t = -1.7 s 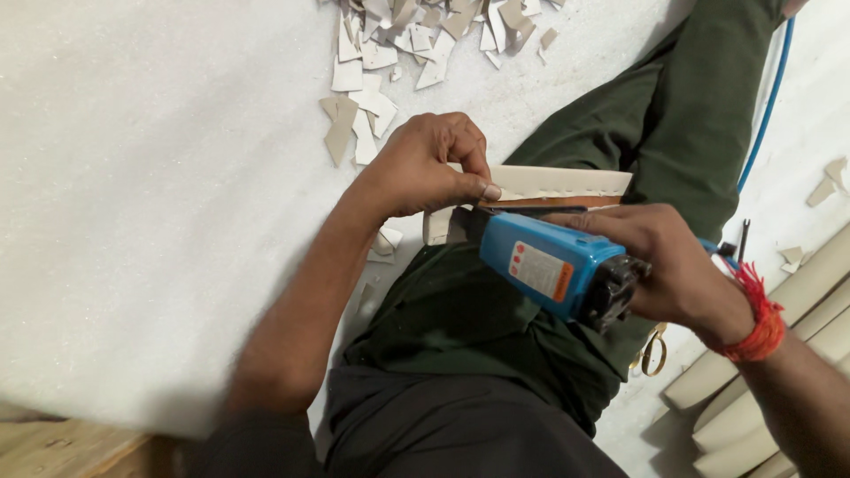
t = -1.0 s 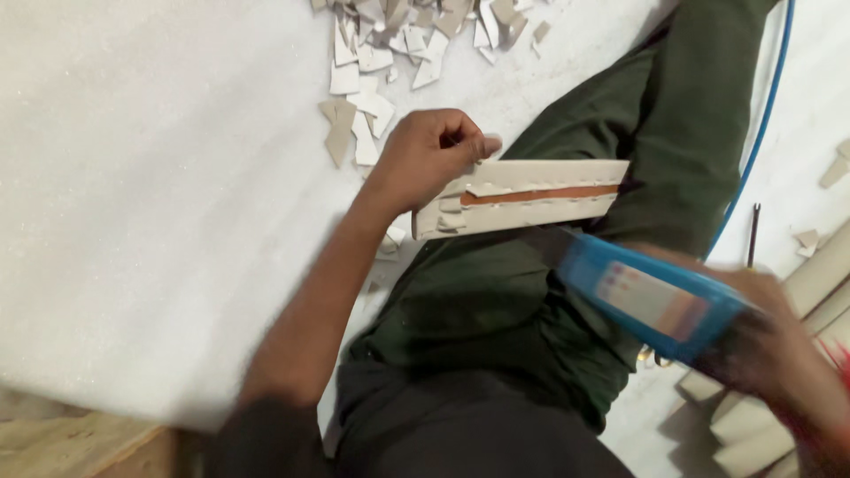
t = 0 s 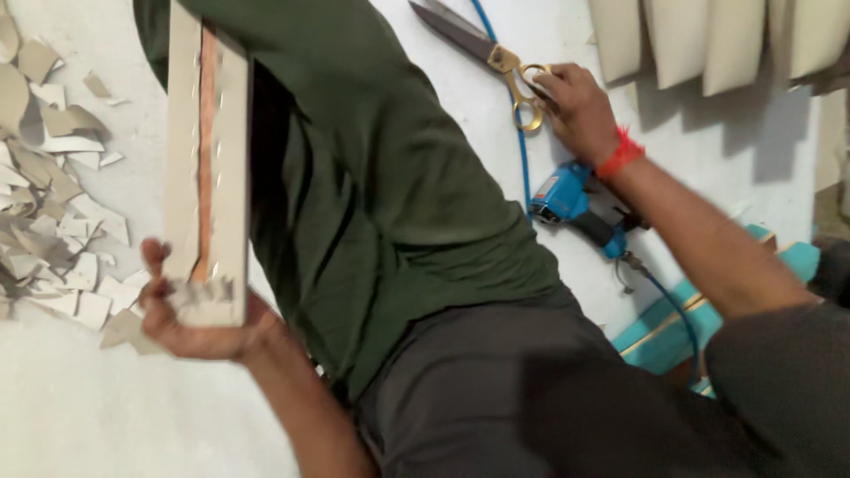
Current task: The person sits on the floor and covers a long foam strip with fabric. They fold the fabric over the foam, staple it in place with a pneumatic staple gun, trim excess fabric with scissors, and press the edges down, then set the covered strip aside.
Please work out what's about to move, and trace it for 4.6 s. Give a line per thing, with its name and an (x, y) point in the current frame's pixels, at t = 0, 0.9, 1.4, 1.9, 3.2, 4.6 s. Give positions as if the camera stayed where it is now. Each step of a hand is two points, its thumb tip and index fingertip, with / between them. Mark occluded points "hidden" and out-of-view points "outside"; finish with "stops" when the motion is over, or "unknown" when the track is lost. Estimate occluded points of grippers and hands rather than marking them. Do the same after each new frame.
gold-handled scissors: (502, 60) (538, 156) (412, 244) (406, 243) (396, 224) (406, 218)
left hand: (151, 303)/(160, 283) (258, 265)/(242, 233) (259, 261)/(256, 260) (253, 255)/(258, 260) (266, 254)/(261, 252) (249, 219)/(250, 216)
right hand: (547, 104)/(542, 79) (558, 204)/(565, 200) (449, 290)/(466, 242) (447, 288)/(465, 240) (436, 266)/(453, 219) (431, 257)/(453, 221)

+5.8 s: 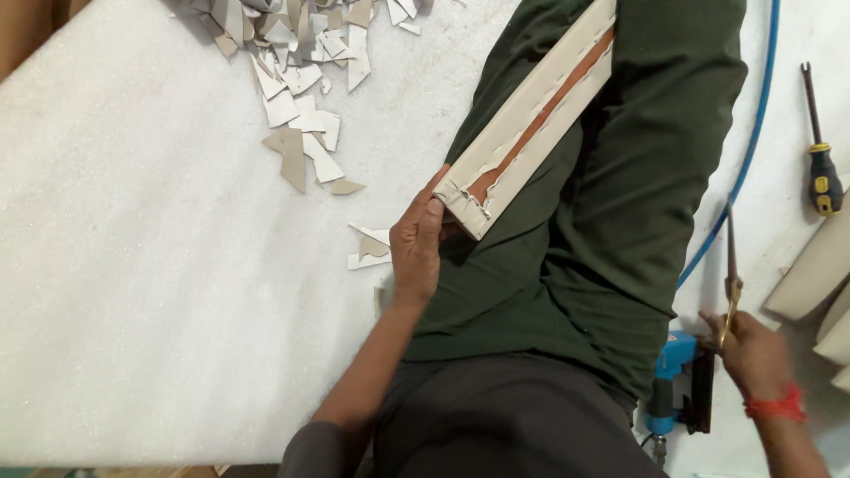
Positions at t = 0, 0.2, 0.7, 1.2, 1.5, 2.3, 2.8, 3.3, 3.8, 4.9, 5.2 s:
beige fabric-covered strip: (551, 106) (547, 110) (512, 97) (448, 10) (421, 124) (532, 175) (527, 182) (520, 184) (526, 181) (516, 180) (514, 178)
gold-handled scissors: (732, 285) (736, 290) (736, 282) (737, 296) (737, 296) (737, 296) (737, 280) (735, 295) (750, 303) (558, 189) (553, 187)
left hand: (433, 203)/(445, 170) (424, 198)/(445, 167) (440, 188)/(440, 155) (525, 361)/(491, 250) (207, 144)/(266, 64) (383, 230)/(406, 191) (438, 268)/(427, 233) (436, 280)/(439, 268) (444, 263)/(447, 250) (434, 258)/(434, 250) (430, 255)/(432, 249)
right hand: (703, 315)/(720, 330) (704, 326)/(726, 337) (728, 316)/(743, 300) (459, 145)/(513, 56) (545, 130)/(528, 82) (476, 259)/(470, 237) (693, 303)/(716, 302) (728, 329)/(742, 329) (749, 356)/(747, 357) (608, 198)/(592, 161) (603, 184)/(588, 151)

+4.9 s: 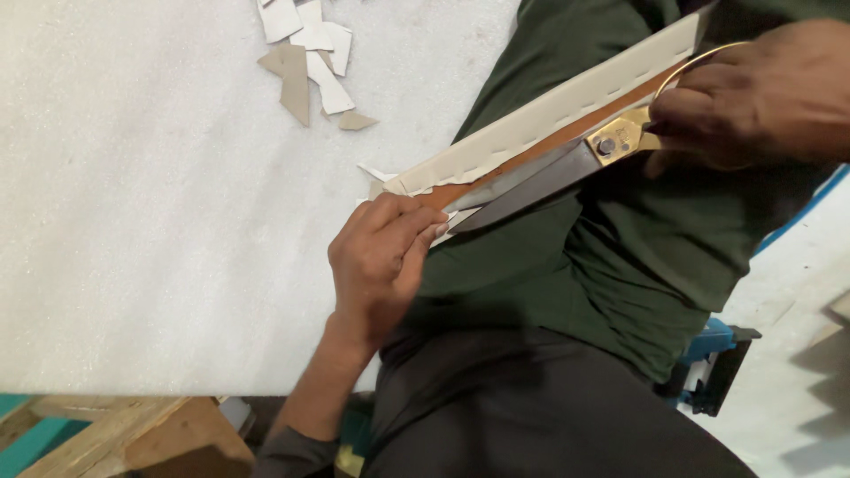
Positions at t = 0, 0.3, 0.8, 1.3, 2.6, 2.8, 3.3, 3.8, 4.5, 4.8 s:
beige fabric-covered strip: (558, 126) (556, 123) (559, 125) (562, 131) (572, 129) (572, 129) (582, 124) (596, 107) (593, 43) (593, 52)
gold-handled scissors: (608, 143) (602, 140) (596, 151) (591, 166) (768, 182) outside hidden hidden hidden hidden
left hand: (437, 224)/(438, 216) (434, 219)/(436, 214) (429, 219)/(436, 215) (428, 220)/(433, 215) (284, 172)/(231, 132) (350, 162)/(348, 131) (445, 250)/(391, 164) (519, 255)/(394, 180) (425, 159)/(383, 109) (427, 151)/(412, 127)
right hand: (670, 160)/(662, 109) (669, 140)/(660, 94) (670, 161)/(659, 117) (658, 186)/(652, 141) (754, 183)/(763, 178) (829, 222)/(809, 236) (837, 218)/(848, 211) (437, 235)/(484, 236) (442, 125)/(490, 158) (445, 133)/(487, 164)

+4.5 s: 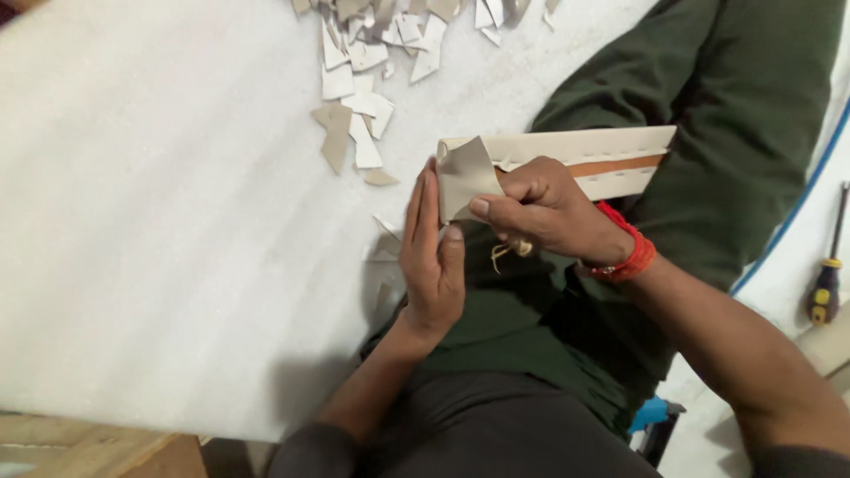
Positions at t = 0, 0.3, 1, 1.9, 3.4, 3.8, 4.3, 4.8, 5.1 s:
beige fabric-covered strip: (584, 162) (583, 168) (584, 168) (565, 174) (571, 171) (580, 178) (573, 179) (562, 198) (559, 198)
blue pneumatic staple gun: (653, 425) (653, 425) (653, 425) (653, 425) (551, 280) (553, 265) (586, 279) (623, 336) (595, 327)
left hand: (453, 228)/(431, 182) (456, 221)/(454, 202) (461, 220)/(461, 211) (460, 223)/(453, 211) (487, 229)/(478, 198) (491, 219)/(489, 209) (480, 216)/(439, 164) (463, 247)/(423, 189) (459, 243)/(416, 191)
right hand: (479, 204)/(510, 237) (477, 210)/(504, 241) (472, 209)/(490, 249) (564, 254)/(557, 243) (583, 317)/(550, 242) (593, 296)/(534, 207) (597, 324)/(579, 245) (611, 342)/(657, 364) (529, 251)/(536, 240)

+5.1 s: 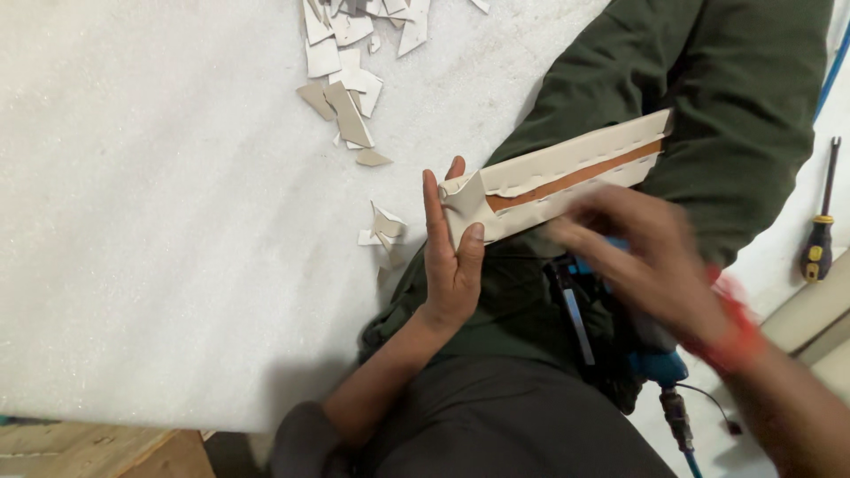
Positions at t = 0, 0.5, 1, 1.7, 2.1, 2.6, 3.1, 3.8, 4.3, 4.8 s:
beige fabric-covered strip: (574, 175) (584, 167) (585, 170) (583, 168) (588, 170) (601, 162) (591, 156) (579, 171) (584, 168) (591, 154)
blue pneumatic staple gun: (622, 325) (622, 325) (622, 325) (622, 325) (622, 325) (622, 325) (622, 325) (622, 290) (807, 269) (556, 220)
left hand: (475, 227)/(426, 173) (480, 232)/(425, 172) (452, 213)/(453, 194) (460, 211)/(442, 180) (458, 211)/(463, 191) (465, 198)/(461, 193) (517, 268)/(464, 188) (523, 273)/(482, 172) (520, 268)/(491, 169) (516, 257)/(483, 186)
right hand: (555, 231)/(560, 219) (462, 208)/(498, 209) (470, 217)/(509, 207) (478, 216)/(493, 212) (478, 212)/(488, 201) (483, 218)/(488, 193) (484, 199)/(488, 197) (626, 325)/(668, 286) (763, 352)/(792, 292) (595, 250)/(562, 181)

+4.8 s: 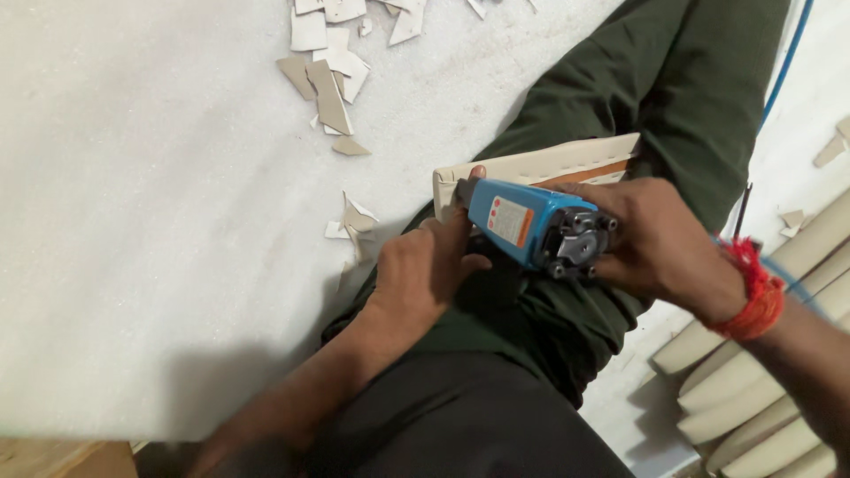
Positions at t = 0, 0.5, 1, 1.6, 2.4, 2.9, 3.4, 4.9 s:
beige fabric-covered strip: (558, 169) (508, 169) (539, 162) (559, 193) (559, 175) (570, 174) (619, 228) (619, 228)
blue pneumatic staple gun: (538, 228) (547, 220) (520, 221) (584, 257) (542, 251) (506, 259) (650, 361) (574, 355)
left hand: (485, 260)/(462, 188) (486, 266)/(461, 184) (481, 259)/(463, 208) (471, 233)/(476, 199) (485, 201)/(476, 186) (441, 179)/(429, 170) (415, 144)/(415, 126) (493, 274)/(484, 280)
right hand: (567, 260)/(544, 191) (584, 235)/(536, 178) (569, 242)/(539, 184) (601, 282)/(586, 226) (568, 272)/(537, 207) (526, 256)/(512, 228) (608, 367)/(652, 349) (632, 399)/(678, 456)

